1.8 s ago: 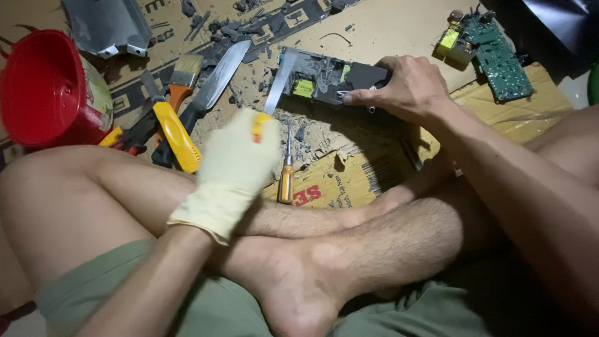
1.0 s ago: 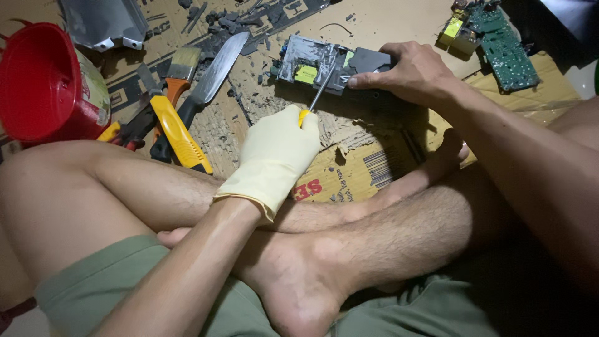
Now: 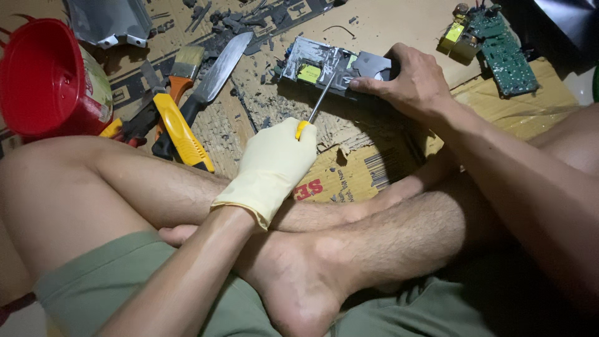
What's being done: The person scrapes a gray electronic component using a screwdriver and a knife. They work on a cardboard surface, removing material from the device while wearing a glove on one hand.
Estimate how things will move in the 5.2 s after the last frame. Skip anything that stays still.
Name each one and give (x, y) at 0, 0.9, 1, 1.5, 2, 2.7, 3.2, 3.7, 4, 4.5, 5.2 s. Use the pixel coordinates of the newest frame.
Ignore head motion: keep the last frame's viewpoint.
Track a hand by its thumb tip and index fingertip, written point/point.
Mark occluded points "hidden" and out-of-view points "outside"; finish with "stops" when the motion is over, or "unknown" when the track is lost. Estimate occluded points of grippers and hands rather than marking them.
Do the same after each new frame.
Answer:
gray potted power supply module: (346, 72) (345, 82) (343, 77) (351, 78) (352, 86) stops
yellow and red screwdriver: (307, 123) (259, 133) (260, 135) (211, 99) stops
amber-handled flathead screwdriver: (288, 159) (288, 159) (288, 159) (288, 159) (288, 159) (266, 131) (272, 117) (278, 104) (281, 97) hidden hidden
left hand: (306, 126)/(299, 144) (257, 138)/(261, 153) (258, 140)/(261, 157) (217, 111)/(209, 108) (272, 118)/(248, 124) (268, 130)/(270, 138) (268, 112)/(280, 100) (273, 111)/(280, 96) (282, 98)/(288, 83) (270, 106)/(280, 85) (284, 88)/(289, 88)
right hand: (353, 82)/(387, 72) (351, 85)/(361, 77) (354, 67)/(368, 76) (350, 101)/(370, 78) (300, 94)/(307, 56) (297, 102)/(335, 84) (294, 95)/(334, 82) (296, 93)/(331, 78) (297, 90)/(335, 77) (297, 92)/(332, 75) (296, 97)/(334, 82)

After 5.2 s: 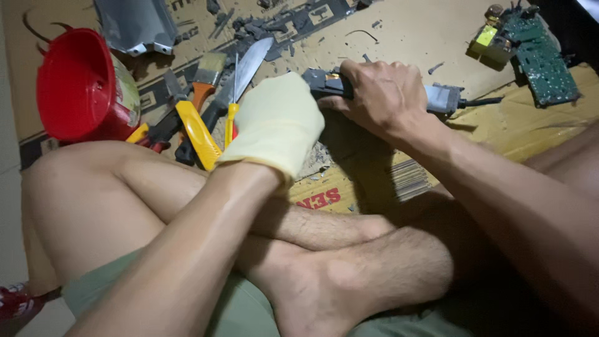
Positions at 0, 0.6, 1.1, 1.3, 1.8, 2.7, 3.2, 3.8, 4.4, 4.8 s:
gray potted power supply module: (379, 93) (372, 97) (368, 105) (371, 103) (368, 100) (407, 68) (431, 60) (431, 63) (435, 62) (439, 63)
amber-handled flathead screwdriver: hidden hidden hidden (282, 96) (255, 136) (274, 142) stops
orange-handled paintbrush: (204, 87) (204, 87) (204, 87) (204, 87) (204, 87) (205, 85) (193, 33) (285, 47) (348, 97) (385, 86)
yellow utility knife: (196, 129) (196, 129) (196, 129) (196, 129) (196, 129) (209, 148) (200, 150) (184, 140) stops
left hand: (306, 95)/(311, 94) (341, 100)/(340, 90) (286, 88)/(295, 72) (287, 104)/(294, 88) (255, 139)/(257, 144) (198, 104)/(186, 117) (190, 57)/(192, 61) (292, 62)/(284, 73) (337, 94)/(346, 98) (351, 84)/(374, 82)
right hand: (318, 102)/(358, 87) (353, 92)/(357, 86) (320, 107)/(346, 95) (318, 97)/(348, 98) (297, 83)/(307, 73) (389, 61)/(425, 41) (410, 52)/(444, 40) (414, 51)/(449, 38) (419, 48)/(450, 44) (421, 49)/(452, 46)

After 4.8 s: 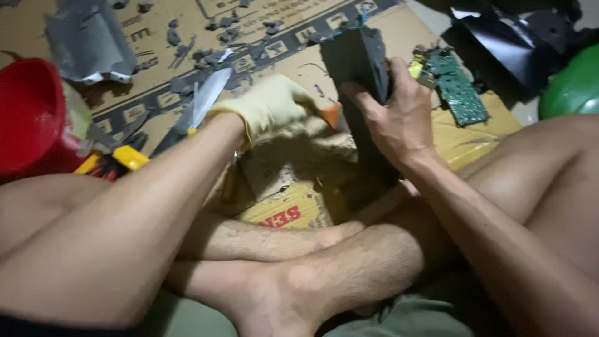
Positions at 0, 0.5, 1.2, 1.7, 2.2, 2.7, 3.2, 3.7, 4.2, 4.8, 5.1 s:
gray potted power supply module: (365, 95) (358, 96) (352, 101) (348, 103) (322, 123) (316, 140) (315, 141) (312, 146) (315, 143) stops
amber-handled flathead screwdriver: (231, 167) (231, 167) (231, 167) (231, 167) (231, 167) (232, 167) (227, 165) (215, 163) (216, 160) (212, 161) (204, 155)
orange-handled paintbrush: (328, 114) (293, 138) (256, 108) (237, 92) (188, 103) (206, 118) stops
left hand: (298, 113)/(319, 111) (276, 127)/(282, 122) (255, 98)/(256, 99) (224, 80)/(229, 83) (172, 123)/(186, 109) (235, 176)/(225, 174) (228, 169)/(224, 176) (213, 169)/(221, 147) (214, 162)/(225, 150) (205, 169)/(222, 155) (201, 162)/(216, 152)
right hand: (349, 85)/(374, 82) (344, 87)/(373, 84) (338, 92)/(368, 88) (332, 94)/(361, 82) (298, 133)/(315, 109) (257, 137)/(259, 119) (249, 136)/(247, 131) (271, 113)/(296, 89) (267, 157)/(295, 141) (265, 163)/(300, 140) (266, 164)/(304, 144)

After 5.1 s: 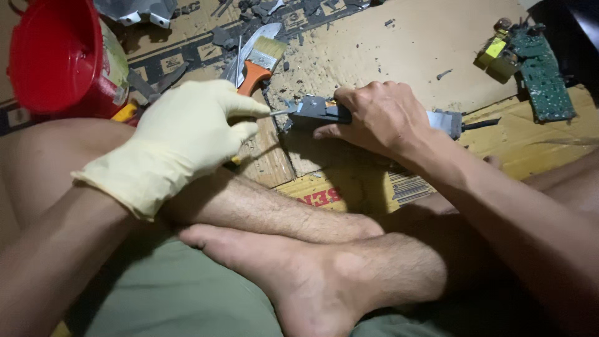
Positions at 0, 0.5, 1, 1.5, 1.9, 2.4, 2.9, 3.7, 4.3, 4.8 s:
gray potted power supply module: (376, 117) (374, 121) (379, 117) (388, 105) (370, 98) (370, 99) (378, 98) (376, 105) (376, 106) (377, 98)
amber-handled flathead screwdriver: (256, 115) (272, 106) (273, 121) (342, 100) (343, 90) hidden hidden (347, 73) (351, 86) hidden
left hand: (254, 122)/(268, 113) (248, 114)/(278, 106) (269, 124)/(280, 112) (333, 115)/(343, 85) (331, 92)/(336, 69) (354, 107)/(344, 71) (346, 93)/(347, 65) (332, 78)/(339, 93) (338, 97)/(340, 115) (349, 75)/(351, 67)
right hand: (315, 135)/(361, 118) (316, 141)/(356, 117) (312, 122)/(359, 108) (373, 120)/(376, 100) (353, 114)/(369, 95) (356, 106)/(372, 89) (360, 117)/(372, 92) (352, 66)/(374, 49) (381, 31)/(391, 34) (345, 101)/(371, 77)

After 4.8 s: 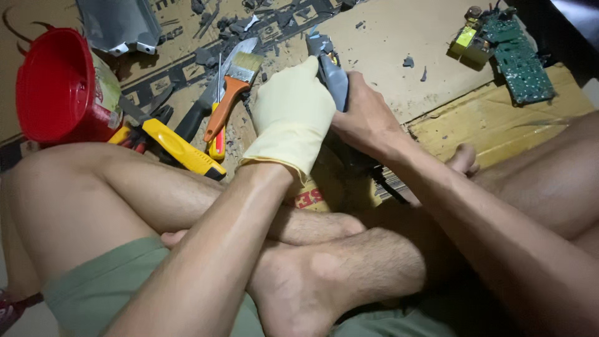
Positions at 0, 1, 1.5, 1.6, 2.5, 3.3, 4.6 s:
gray potted power supply module: (343, 101) (331, 103) (328, 105) (330, 105) (331, 101) (328, 105) (333, 102)
amber-handled flathead screwdriver: hidden hidden hidden (288, 80) (284, 41) (297, 69) (301, 59)
left hand: (314, 82)/(319, 74) (297, 81)/(300, 67) (291, 85)/(291, 68) (291, 98)/(291, 80) (311, 49)/(300, 55) (294, 65)/(299, 56) (298, 65)/(306, 68)
right hand: (311, 107)/(340, 81) (314, 127)/(333, 87) (317, 128)/(330, 92) (319, 122)/(332, 89) (313, 113)/(332, 85) (312, 115)/(333, 88) (321, 114)/(349, 87)

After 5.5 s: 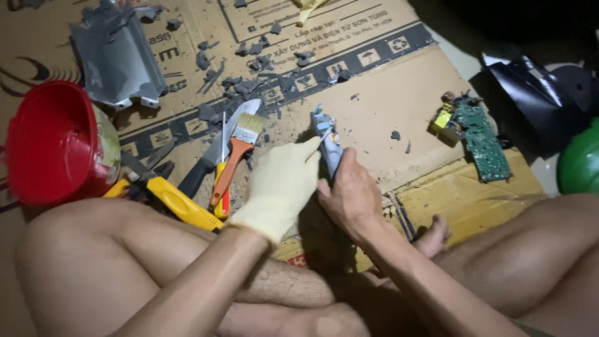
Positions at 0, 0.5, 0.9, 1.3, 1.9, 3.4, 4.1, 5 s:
gray potted power supply module: (339, 176) (337, 177) (338, 181) (340, 173) (321, 176) (319, 184) (314, 181) (310, 187)
amber-handled flathead screwdriver: (314, 148) (294, 159) (300, 164) (323, 142) hidden hidden (269, 158) (256, 150)
left hand: (317, 153)/(324, 141) (296, 161)/(297, 151) (306, 164)/(306, 152) (321, 160)/(328, 143) (312, 155)/(315, 142) (295, 163)/(295, 160) (271, 159)/(275, 159) (258, 152)/(265, 153)
right hand: (320, 185)/(338, 169) (313, 134)/(334, 131) (349, 127)/(338, 133) (318, 167)/(334, 143) (314, 200)/(321, 155) (298, 190)/(315, 156) (298, 206)/(323, 181) (285, 210)/(325, 180)

